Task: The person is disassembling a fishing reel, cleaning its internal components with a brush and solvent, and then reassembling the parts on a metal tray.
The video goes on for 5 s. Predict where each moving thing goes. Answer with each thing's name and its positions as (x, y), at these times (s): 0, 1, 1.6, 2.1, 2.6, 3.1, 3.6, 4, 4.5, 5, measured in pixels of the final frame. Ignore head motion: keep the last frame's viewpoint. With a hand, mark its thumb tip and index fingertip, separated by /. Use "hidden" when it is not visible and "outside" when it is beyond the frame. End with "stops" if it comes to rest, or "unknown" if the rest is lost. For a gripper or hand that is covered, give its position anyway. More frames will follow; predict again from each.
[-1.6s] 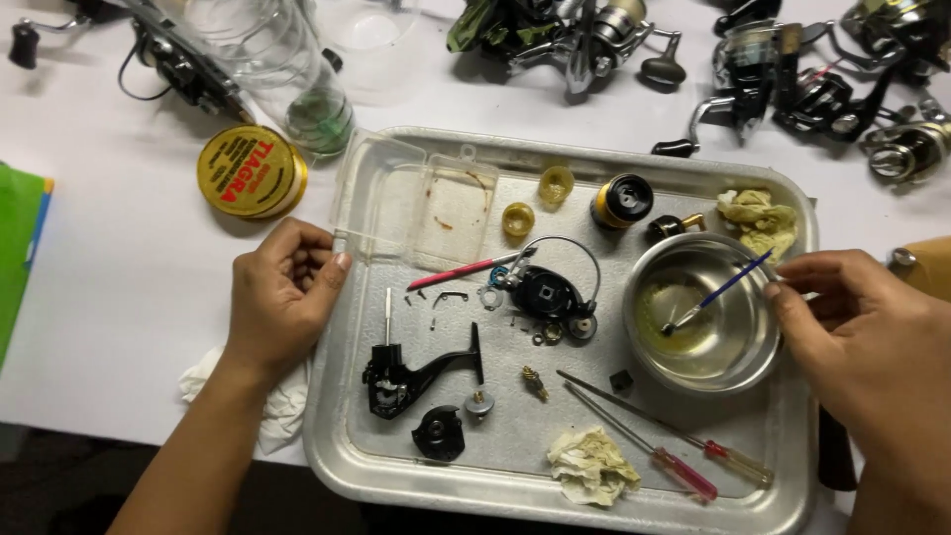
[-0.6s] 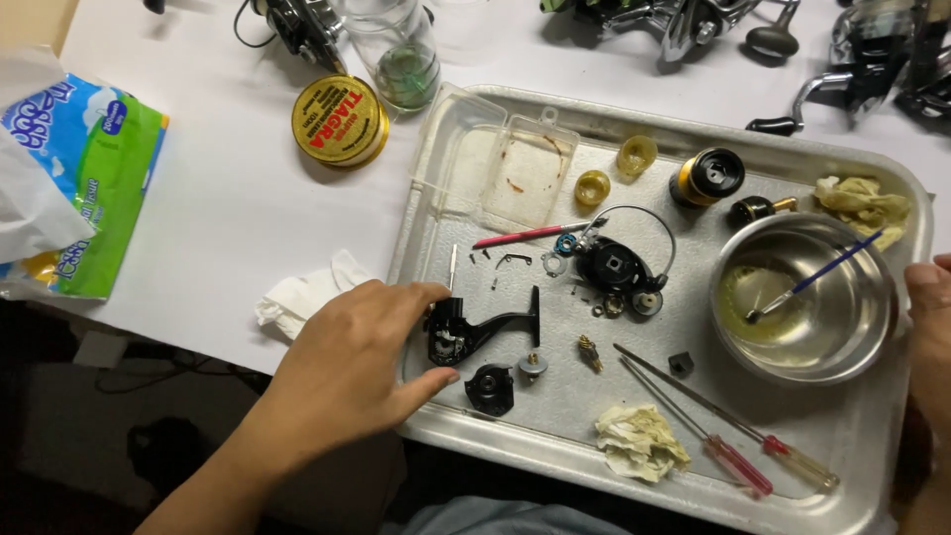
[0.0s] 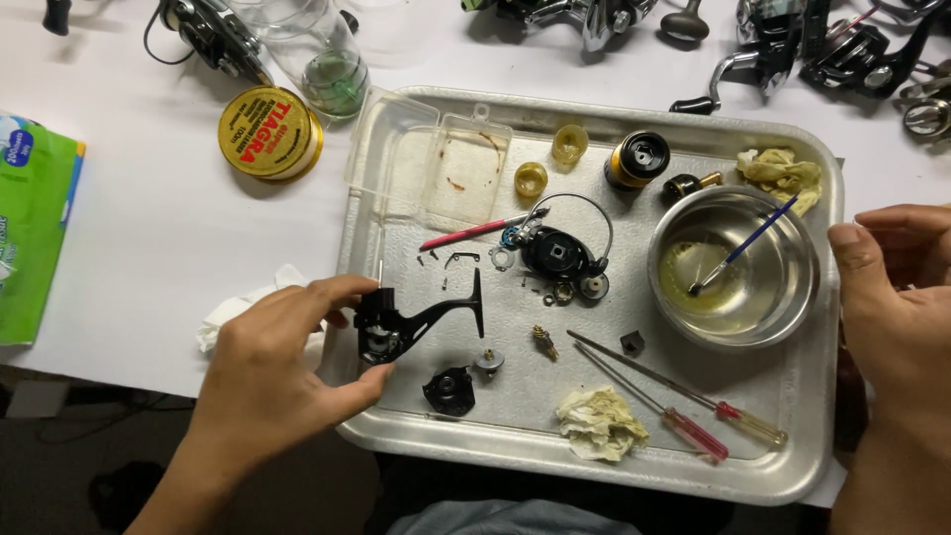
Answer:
black reel body with shaft: (398, 324) (636, 271) (618, 281) (606, 283) (604, 285) (611, 339) (609, 349) (601, 287) (560, 231) (391, 309)
left hand: (383, 366)/(375, 287) (605, 295)/(605, 171) (577, 261)/(585, 230) (579, 268)/(590, 234) (575, 261)/(592, 231) (592, 304)/(626, 288) (595, 307)/(618, 304) (572, 247)/(596, 234) (526, 199)/(540, 174) (357, 293)/(372, 267)
right hand: (843, 222)/(874, 218) (745, 247)/(747, 194) (730, 254)/(722, 209) (713, 262)/(712, 218) (712, 284)/(727, 246) (702, 270)/(682, 219) (669, 291)/(666, 270) (764, 235)/(749, 200) (800, 237)/(775, 223) (568, 363)/(596, 351)

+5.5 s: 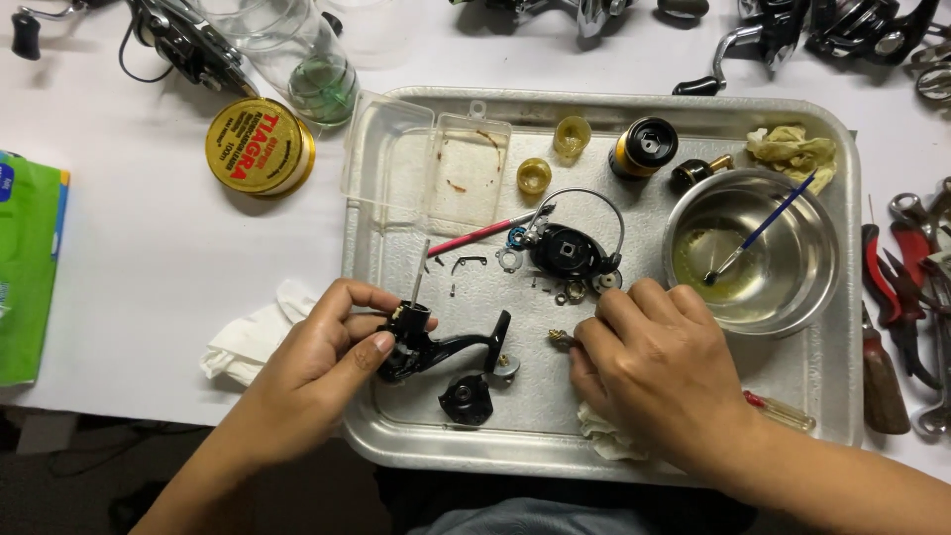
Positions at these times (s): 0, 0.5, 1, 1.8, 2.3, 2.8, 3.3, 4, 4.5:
black reel body with shaft: (421, 345) (444, 347) (454, 348) stops
brass pinion gear: (562, 340) (599, 330) (614, 334) (606, 358) (535, 332) (447, 278) (412, 262) (371, 282) (465, 166)
pink-handled brush: (478, 235) (478, 235) (478, 235) (478, 235) (478, 235) (478, 235) (478, 235) (430, 234) (554, 78)
black rotor with wire bail: (563, 250) (563, 250) (563, 250) (563, 250) (563, 250) (569, 249) (584, 237) (611, 218) (611, 218)
left hand: (386, 336)/(400, 314) (414, 349)/(410, 318) (442, 341)/(415, 306) (636, 377)/(598, 339) (549, 358)/(518, 309) (469, 305)/(429, 262) (438, 287)/(391, 250) (405, 305)/(348, 258) (504, 213)/(445, 147)
right hand: (572, 342)/(603, 345) (615, 346)/(636, 330) (636, 353)/(649, 339) (610, 378)/(615, 388) (629, 313)/(629, 290) (602, 197)/(590, 177) (534, 193)/(542, 192) (451, 223)/(469, 219) (544, 107)/(548, 78)

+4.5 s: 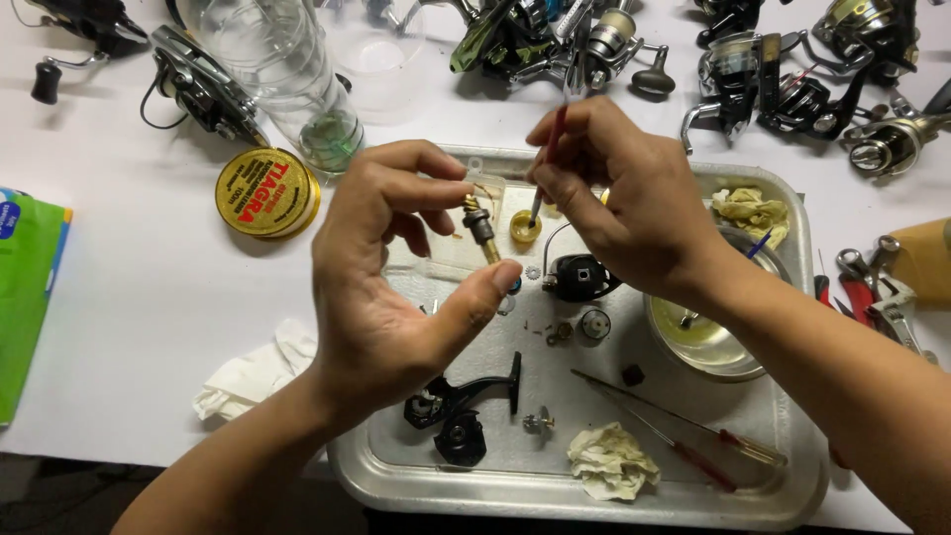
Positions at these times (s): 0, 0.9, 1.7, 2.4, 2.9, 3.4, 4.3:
brass pinion gear: (480, 227) (617, 342) (649, 357) (641, 360) stops
pink-handled brush: (550, 152) (790, 200) (816, 346) (769, 381) (764, 381) (783, 382) (782, 384)
left hand: (510, 266)/(461, 209) (626, 379)/(608, 323) (665, 386)/(641, 331) (658, 392)/(632, 336) (648, 382)/(637, 337) (645, 356)/(646, 347) (652, 393)/(639, 337)
right hand: (539, 172)/(543, 148) (764, 211)/(791, 191) (811, 353)/(864, 334) (756, 388)/(810, 380) (747, 386)/(802, 378) (775, 380)/(829, 373) (765, 389)/(817, 381)

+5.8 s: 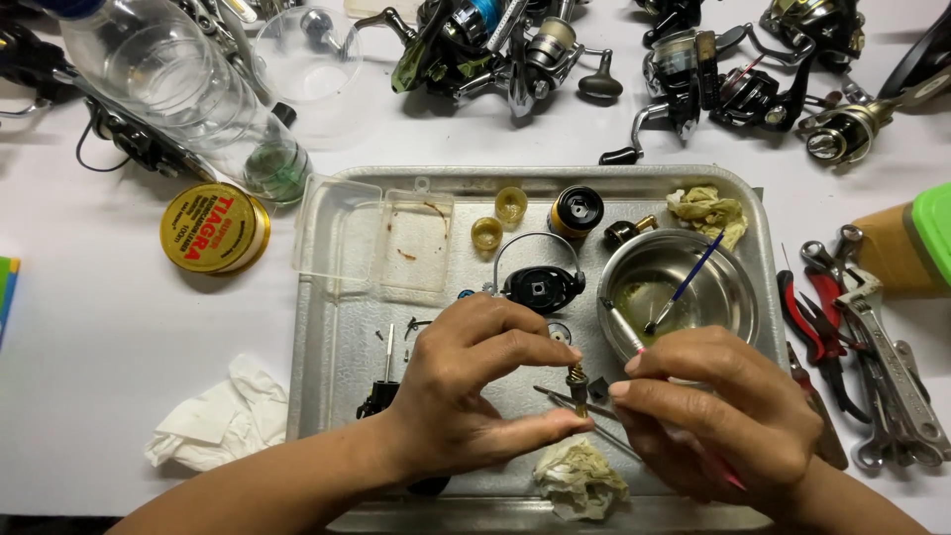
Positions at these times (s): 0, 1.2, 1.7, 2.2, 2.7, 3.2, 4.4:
brass pinion gear: (578, 388) (583, 372) (578, 368) (579, 376) (577, 383) stops
pink-handled brush: (666, 389) (661, 390) (723, 370) (749, 412) (709, 436) (691, 460) (723, 421)
left hand: (593, 423)/(572, 358) (574, 372)/(568, 357) (571, 365)/(564, 357) (578, 371)/(566, 369) (577, 378)/(569, 373) (579, 379)/(571, 374) (565, 366)/(565, 366)
right hand: (617, 406)/(617, 386) (603, 383)/(612, 367) (682, 364)/(719, 341) (720, 426)/(728, 400) (682, 447)/(691, 432) (679, 470)/(664, 450) (730, 446)/(705, 433)

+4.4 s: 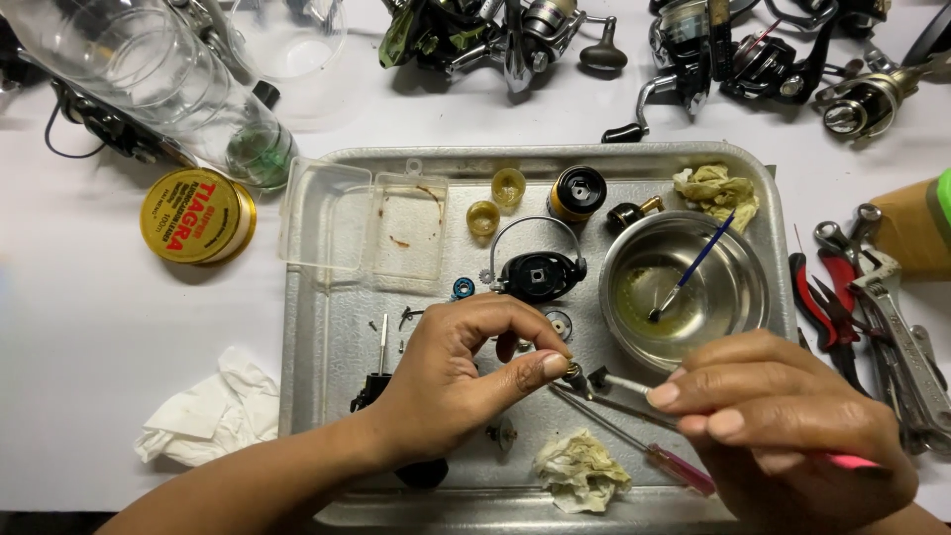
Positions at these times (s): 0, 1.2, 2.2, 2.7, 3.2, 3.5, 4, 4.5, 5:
brass pinion gear: (576, 379) (584, 399) (590, 378) (568, 341) (560, 333) (571, 348) (571, 354) (570, 362) (572, 367)
pink-handled brush: (736, 422) (618, 413) (634, 396) (765, 363) (771, 314) (717, 369) (697, 415) (665, 459) (686, 440)
left hand: (566, 362)/(565, 361) (564, 387)/(568, 381) (566, 370)/(569, 357) (554, 336)/(554, 328) (548, 327)/(549, 314) (557, 338)/(559, 328) (564, 354)/(562, 343) (569, 359)/(565, 352) (564, 362)/(564, 349)
right hand: (744, 450)/(715, 435) (606, 445)/(607, 419) (640, 440)/(621, 404) (735, 373)/(770, 361) (717, 321)/(747, 301) (680, 380)/(684, 355) (662, 427)/(677, 409) (633, 451)/(635, 446) (642, 444)/(657, 430)

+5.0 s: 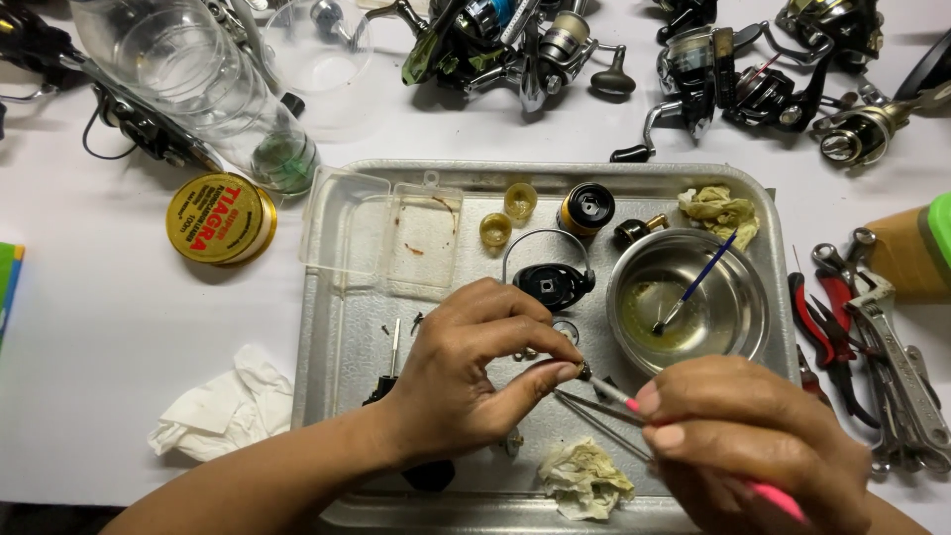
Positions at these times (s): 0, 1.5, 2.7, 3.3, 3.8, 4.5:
pink-handled brush: (694, 441) (729, 411) (629, 401) (641, 381) (659, 371) (706, 439)
right hand: (651, 445)/(667, 431) (681, 409)/(704, 401) (607, 399)/(601, 367) (621, 381)/(622, 349) (618, 366)/(634, 340) (667, 448)/(670, 416)

